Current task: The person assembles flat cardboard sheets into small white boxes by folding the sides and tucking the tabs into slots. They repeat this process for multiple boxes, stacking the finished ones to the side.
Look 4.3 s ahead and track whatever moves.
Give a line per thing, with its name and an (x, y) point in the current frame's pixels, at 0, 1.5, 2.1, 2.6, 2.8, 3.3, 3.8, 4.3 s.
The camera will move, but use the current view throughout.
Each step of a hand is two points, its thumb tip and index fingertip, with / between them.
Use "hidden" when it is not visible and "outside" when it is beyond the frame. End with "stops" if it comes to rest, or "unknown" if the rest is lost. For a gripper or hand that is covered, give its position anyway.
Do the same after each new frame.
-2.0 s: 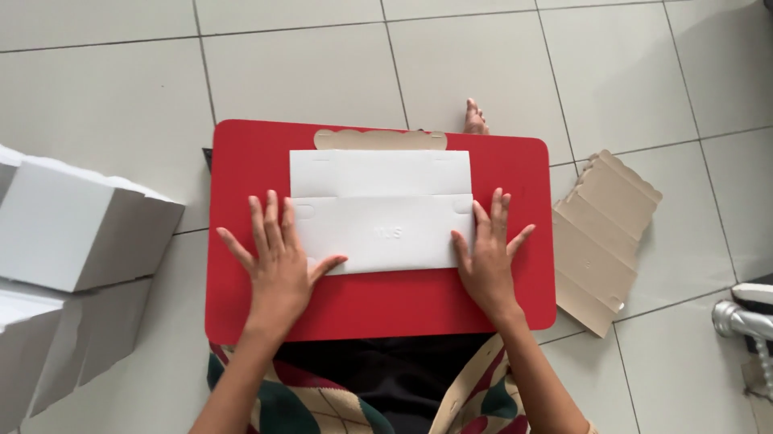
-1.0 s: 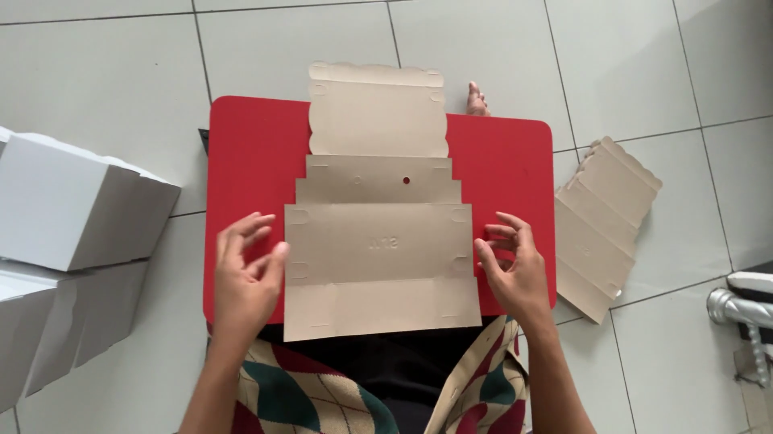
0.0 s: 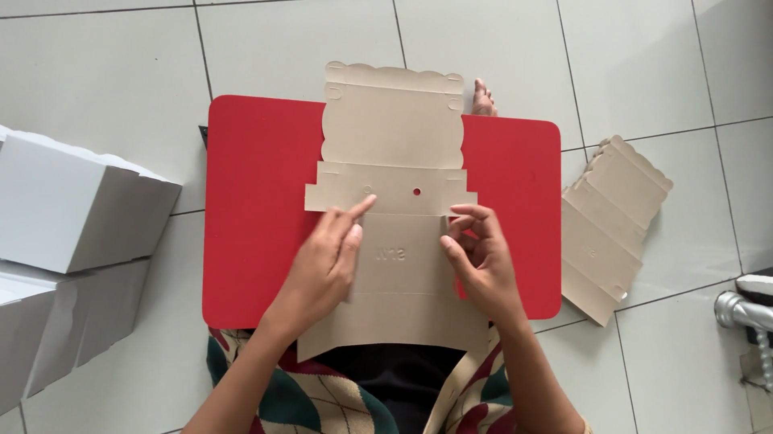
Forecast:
white and brown cardboard box blank: (393, 217) (392, 224) (404, 222) (399, 215) (395, 218) (391, 217) (391, 221) (404, 132)
left hand: (354, 229)/(376, 200) (336, 193)/(337, 168) (343, 200)/(352, 186) (339, 188)/(350, 170) (365, 181)/(374, 171) (364, 216)/(385, 200) (311, 221)/(327, 230) (327, 192)/(324, 169)
right hand: (446, 242)/(454, 211) (451, 196)/(462, 159) (464, 203)/(468, 197) (456, 198)/(470, 199) (433, 200)/(449, 189) (488, 190)/(433, 192) (461, 223)/(448, 227) (473, 189)/(482, 173)

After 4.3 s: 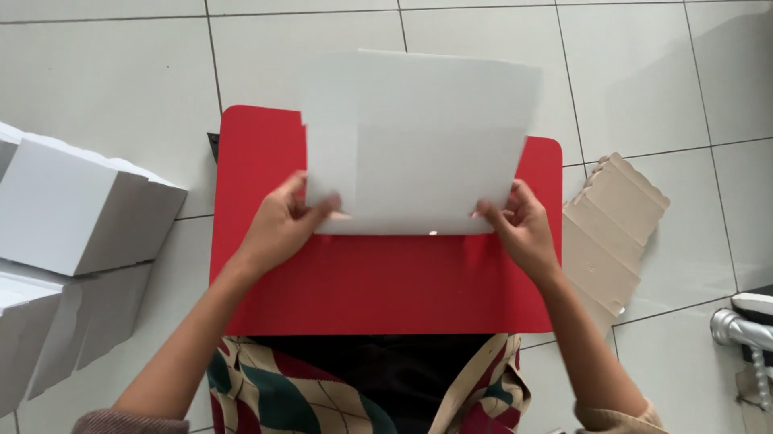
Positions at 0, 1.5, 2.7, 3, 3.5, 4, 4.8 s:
white and brown cardboard box blank: (413, 147) (402, 158) (387, 242) (382, 268) (379, 274) (379, 268) (375, 253)
left hand: (336, 203)/(333, 181) (365, 211)/(308, 151) (383, 125)/(387, 84) (376, 138)/(377, 137) (392, 202)/(401, 157) (327, 156)/(327, 145) (335, 128)/(335, 75)
right hand: (478, 204)/(487, 189) (438, 200)/(496, 153) (454, 133)/(464, 101) (428, 148)/(423, 144) (391, 198)/(401, 160) (455, 174)/(452, 163) (418, 129)/(433, 126)

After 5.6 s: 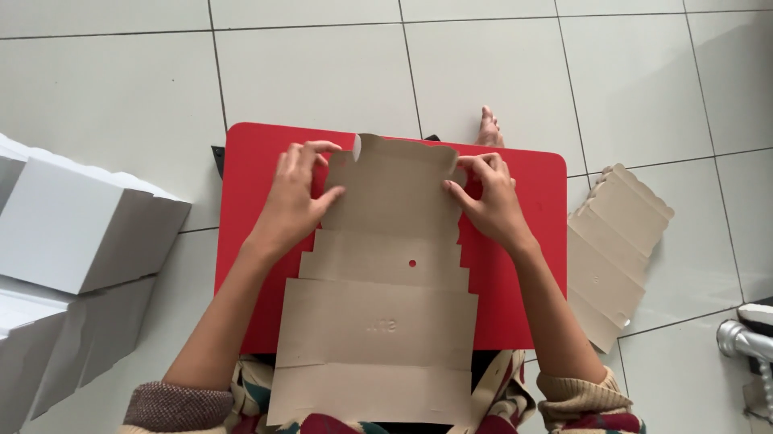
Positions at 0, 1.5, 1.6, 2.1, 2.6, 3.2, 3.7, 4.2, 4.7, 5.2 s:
white and brown cardboard box blank: (384, 271) (385, 277) (385, 277) (410, 229) (417, 220) (401, 183) (389, 190) (382, 172) (363, 175) (365, 171)
left hand: (339, 194)/(335, 148) (342, 212)/(321, 196) (378, 265)/(373, 251) (390, 293)/(407, 270) (403, 334)/(394, 345) (401, 273)/(420, 251) (404, 253)/(421, 230) (421, 214)/(415, 208) (430, 232)/(414, 213) (421, 219)/(417, 195)
right hand: (445, 187)/(455, 165) (456, 211)/(458, 208) (451, 229)/(451, 230) (483, 199)/(490, 211) (487, 218)/(503, 203) (452, 228)/(495, 200) (437, 233)/(476, 203) (435, 261)/(433, 255) (458, 242)/(454, 250) (457, 224)/(457, 242)

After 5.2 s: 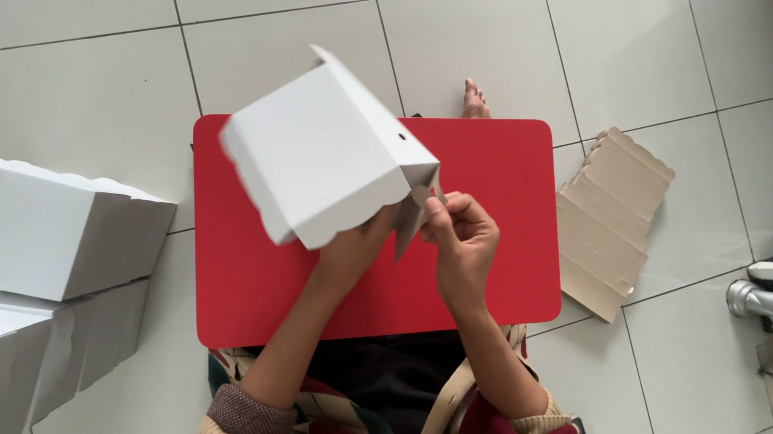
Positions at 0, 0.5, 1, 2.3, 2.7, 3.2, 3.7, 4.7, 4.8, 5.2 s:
white and brown cardboard box blank: (329, 154) (336, 149) (334, 153) (348, 137) (330, 151) (333, 146) (315, 166) (326, 137) (335, 143) (387, 252)
left hand: (398, 200)/(392, 176) (389, 193)/(391, 191) (386, 192)/(388, 186) (404, 222)/(403, 188) (415, 238)/(386, 196) (402, 206)/(399, 196) (407, 200)/(404, 185) (387, 203)/(386, 197) (394, 216)/(395, 202) (362, 236)/(347, 212)
right hand: (431, 202)/(433, 221) (422, 186)/(426, 203) (426, 188)/(426, 201) (400, 204)/(448, 177) (389, 215)/(444, 175) (403, 217)/(422, 196) (419, 202)/(417, 192) (422, 233)/(415, 214) (478, 213)/(472, 180) (503, 232)/(481, 138)

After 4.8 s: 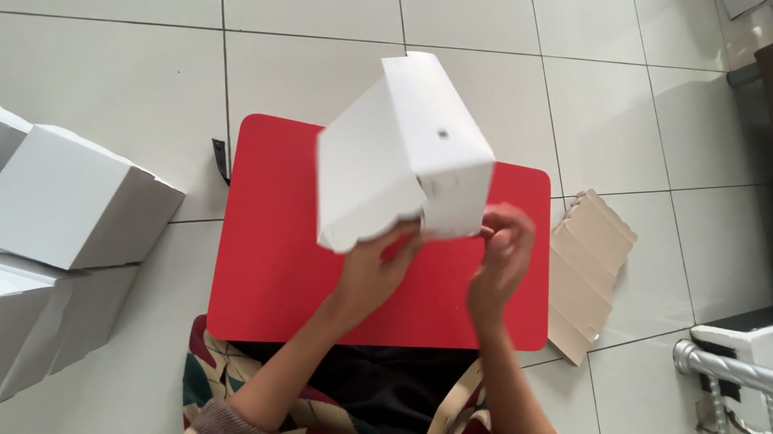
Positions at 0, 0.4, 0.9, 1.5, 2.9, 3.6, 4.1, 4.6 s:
white and brown cardboard box blank: (399, 157) (419, 261) (452, 249) (450, 242) (453, 251) (430, 256) (430, 184) (417, 186)
left hand: (431, 230)/(433, 218) (386, 247)/(376, 223) (176, 193)/(202, 140) (441, 302)/(444, 304) (434, 215)/(451, 219) (450, 222)/(406, 213) (460, 236)/(448, 243) (440, 234)/(443, 231)
right hand: (508, 236)/(496, 210) (529, 254)/(508, 176) (494, 303)/(534, 231) (508, 337)/(559, 202) (538, 292)/(537, 244) (503, 304)/(522, 264) (475, 264)/(508, 242) (466, 265)/(479, 266)

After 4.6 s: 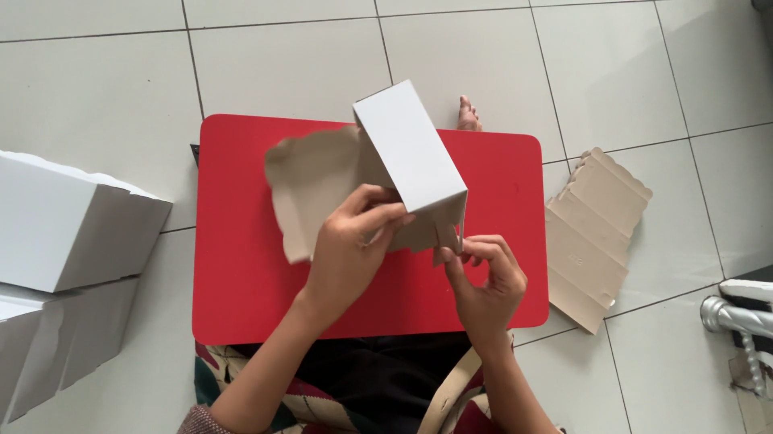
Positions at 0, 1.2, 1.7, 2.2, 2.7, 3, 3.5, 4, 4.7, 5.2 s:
white and brown cardboard box blank: (380, 169) (356, 184) (372, 189) (356, 189) (349, 183) (352, 187) (352, 191) (357, 196) (357, 198) (351, 198)
left hand: (408, 217)/(410, 213) (409, 233)/(415, 227) (415, 253)/(414, 223) (406, 251)/(403, 243) (406, 228)/(414, 220) (405, 229)/(415, 216) (399, 228)/(408, 213) (402, 234)/(407, 229) (402, 237)/(407, 233) (415, 237)/(413, 231)
right hand: (443, 246)/(457, 246) (418, 230)/(425, 235) (400, 239)/(466, 198) (394, 248)/(454, 189) (408, 232)/(414, 210) (430, 226)/(424, 222) (433, 223)/(427, 220) (429, 232)/(423, 230) (422, 240)/(419, 236) (411, 243)/(410, 243)

